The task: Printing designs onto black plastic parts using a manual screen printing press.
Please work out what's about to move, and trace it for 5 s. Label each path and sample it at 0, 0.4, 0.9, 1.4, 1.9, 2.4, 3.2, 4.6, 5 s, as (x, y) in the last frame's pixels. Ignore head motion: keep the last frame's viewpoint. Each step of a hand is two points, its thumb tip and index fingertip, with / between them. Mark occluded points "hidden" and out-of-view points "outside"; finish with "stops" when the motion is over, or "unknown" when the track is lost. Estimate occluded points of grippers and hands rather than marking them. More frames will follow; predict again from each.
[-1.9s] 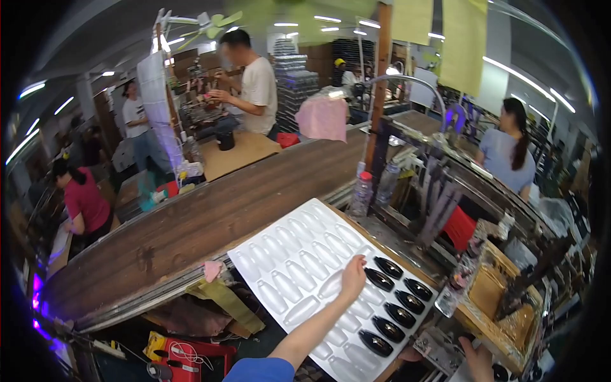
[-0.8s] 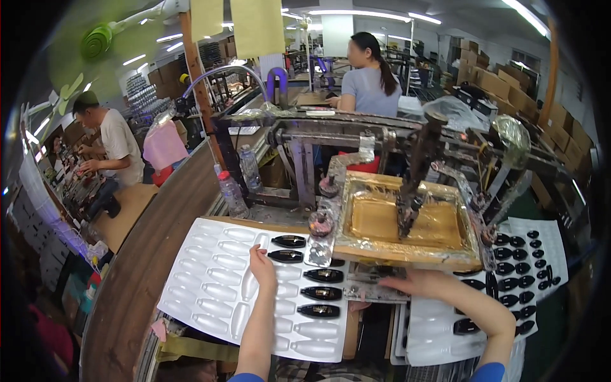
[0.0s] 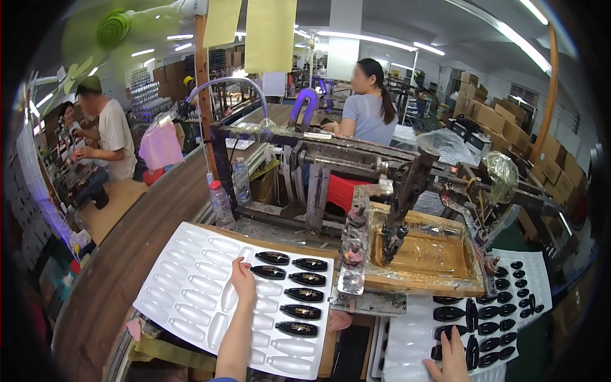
glossy black plastic bottle: hidden hidden hidden hidden hidden hidden hidden (261, 270) (263, 286)
glossy black plastic bottle: (450, 332) (446, 345) (452, 339) (488, 343) (493, 284) (481, 321) (488, 322) (366, 288) hidden
left hand: (242, 266)/(243, 260) (240, 266)/(242, 262) (243, 265)/(243, 259) (213, 253)/(219, 251) (228, 285)/(187, 270) (252, 331)/(200, 277) (241, 316)/(166, 272) (238, 261)/(233, 254) (245, 281)/(244, 281)
right hand: (430, 361)/(446, 334) (448, 360)/(454, 335) (452, 348)/(462, 330) (459, 361)/(473, 335) (479, 306)/(538, 270) (447, 351)/(537, 293) (476, 338)/(516, 304) (366, 300)/(379, 281) (429, 336)/(445, 303)

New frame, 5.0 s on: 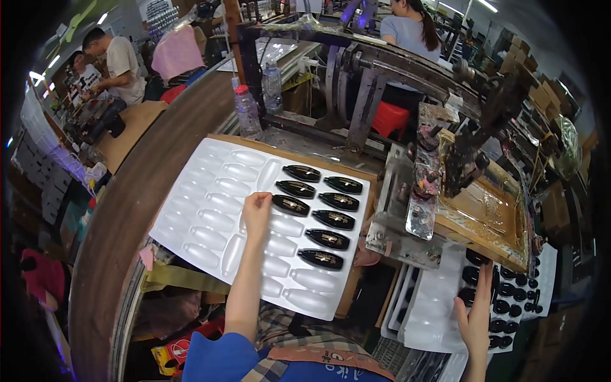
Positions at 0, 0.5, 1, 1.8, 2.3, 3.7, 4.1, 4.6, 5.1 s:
glossy black plastic bottle: hidden hidden hidden (273, 216) (284, 224) stops
glossy black plastic bottle: (468, 296) (467, 298) (498, 286) (414, 229) hidden (321, 250) (315, 278) stops
glossy black plastic bottle: (471, 275) (471, 275) (471, 275) (471, 275) (474, 275) (421, 244) hidden hidden hidden
left hand: (270, 197)/(269, 197) (260, 193)/(261, 191) (359, 178)/(359, 168) (249, 206)/(245, 198) (261, 217)/(260, 213) (292, 227)/(294, 227) (295, 266)/(292, 270) (351, 204)/(350, 190) (357, 159)/(362, 151)
right hand: (457, 300)/(481, 268) (472, 313)/(482, 293) (486, 302)/(504, 280) (408, 240)/(419, 227) (472, 279)/(491, 255) (411, 251)/(424, 228) (467, 270)/(480, 250) (479, 271)/(493, 251) (411, 240)/(419, 220)

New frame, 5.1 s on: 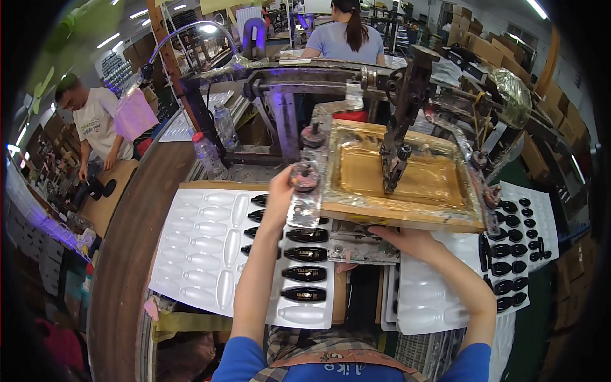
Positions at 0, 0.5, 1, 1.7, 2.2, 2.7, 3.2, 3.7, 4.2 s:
glossy black plastic bottle: hidden hidden hidden hidden hidden hidden (235, 260) (264, 260) (260, 263)
left hand: (304, 175)/(308, 166) (274, 303)/(276, 300) (283, 308)/(279, 306) (251, 318)/(247, 293) (313, 226)/(316, 210) (314, 180)/(319, 166) (210, 254)/(205, 249) (237, 261)/(235, 257) (246, 279)/(251, 278)
right hand: (376, 233)/(381, 212) (438, 244)/(447, 219) (438, 312)/(444, 280) (345, 302)/(334, 298) (355, 328)/(349, 303) (358, 338)/(344, 334) (346, 325)/(334, 324) (345, 325)/(332, 325) (373, 337)/(344, 349)

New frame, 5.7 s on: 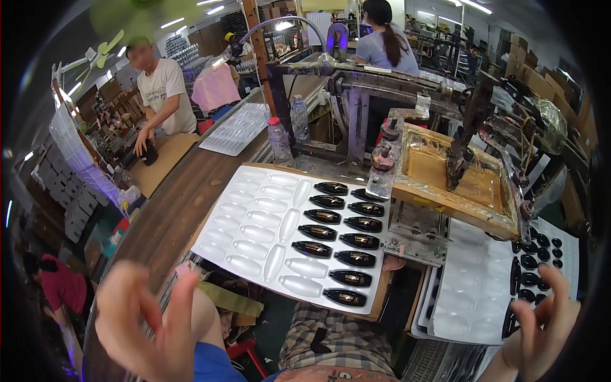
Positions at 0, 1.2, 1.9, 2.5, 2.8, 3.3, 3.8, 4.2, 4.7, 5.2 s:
glossy black plastic bottle: hidden hidden hidden hidden hidden hidden hidden hidden (507, 226) (491, 252)
left hand: (183, 276)/(137, 261) (285, 207)/(281, 201) (235, 240)/(202, 208) (273, 174)/(268, 170) (255, 197)/(248, 192) (256, 206)/(251, 203) (254, 207)/(248, 202) (251, 207)/(245, 204) (258, 203)/(248, 200) (396, 179)/(401, 170)
right hand: (517, 306)/(538, 268) (511, 242)/(514, 228) (556, 283)/(563, 254) (509, 250)/(509, 237) (500, 244)/(504, 228) (427, 236)/(426, 224) (458, 250)/(462, 235) (490, 234)/(493, 215) (506, 238)/(514, 221) (486, 258)/(500, 226)

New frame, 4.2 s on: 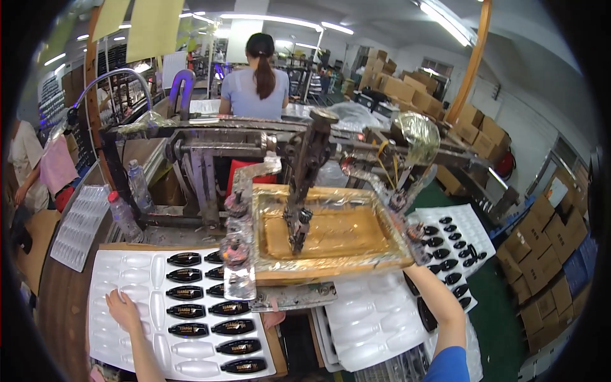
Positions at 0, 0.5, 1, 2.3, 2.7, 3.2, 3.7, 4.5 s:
glossy black plastic bottle: hidden hidden hidden (179, 345) (196, 346) (188, 348) stops
glossy black plastic bottle: hidden (383, 239) (373, 277) (299, 281) hidden hidden hidden (190, 363)
glossy black plastic bottle: hidden hidden hidden hidden hidden (400, 238) (378, 274) hidden
left hand: (121, 295)/(115, 292) (125, 289)/(116, 287) (242, 240)/(244, 229) (162, 346)/(161, 340) (177, 349)/(175, 344) (166, 326)/(168, 322) (250, 252)/(247, 237) (165, 359)/(157, 353)
right hand: (367, 252)/(363, 235) (387, 250)/(390, 233) (369, 285)/(374, 250) (308, 294)/(308, 268) (381, 271)/(382, 255) (401, 248)/(411, 230) (382, 265)/(379, 252) (339, 289)/(346, 263)

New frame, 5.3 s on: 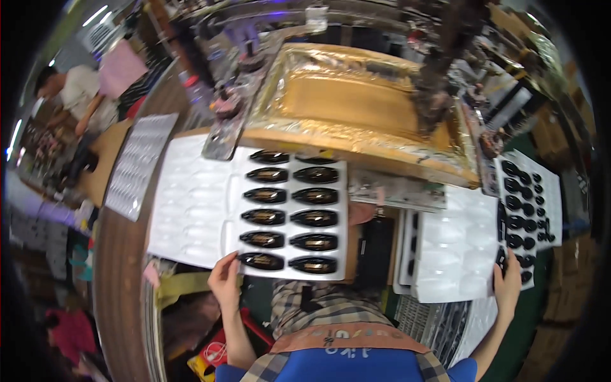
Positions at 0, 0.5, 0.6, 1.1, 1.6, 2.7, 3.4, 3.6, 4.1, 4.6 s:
glossy black plastic bottle: (501, 220) (501, 220) (501, 220) (501, 220) (501, 220) (493, 201) (404, 181) (408, 182) hidden hidden
glossy black plastic bottle: (501, 262) (507, 238) (493, 221) (454, 194) hidden hidden (250, 157) (222, 179) (215, 192) (223, 195)
left hand: (236, 262)/(233, 254) (231, 250)/(222, 228) (264, 214)/(269, 190) (327, 117)/(326, 107) (201, 154)/(201, 150) (310, 143)/(309, 130) (221, 146)/(225, 142) (197, 179)/(198, 176) (196, 202)/(198, 203) (222, 217)/(217, 219)
right hand: (500, 268)/(511, 252) (516, 240)/(512, 231) (497, 224)/(497, 208) (434, 198)/(435, 171) (397, 197)/(402, 176) (503, 212)/(497, 197) (389, 184)/(394, 164) (389, 184)/(393, 171) (455, 214)/(464, 184) (509, 247)/(522, 232)

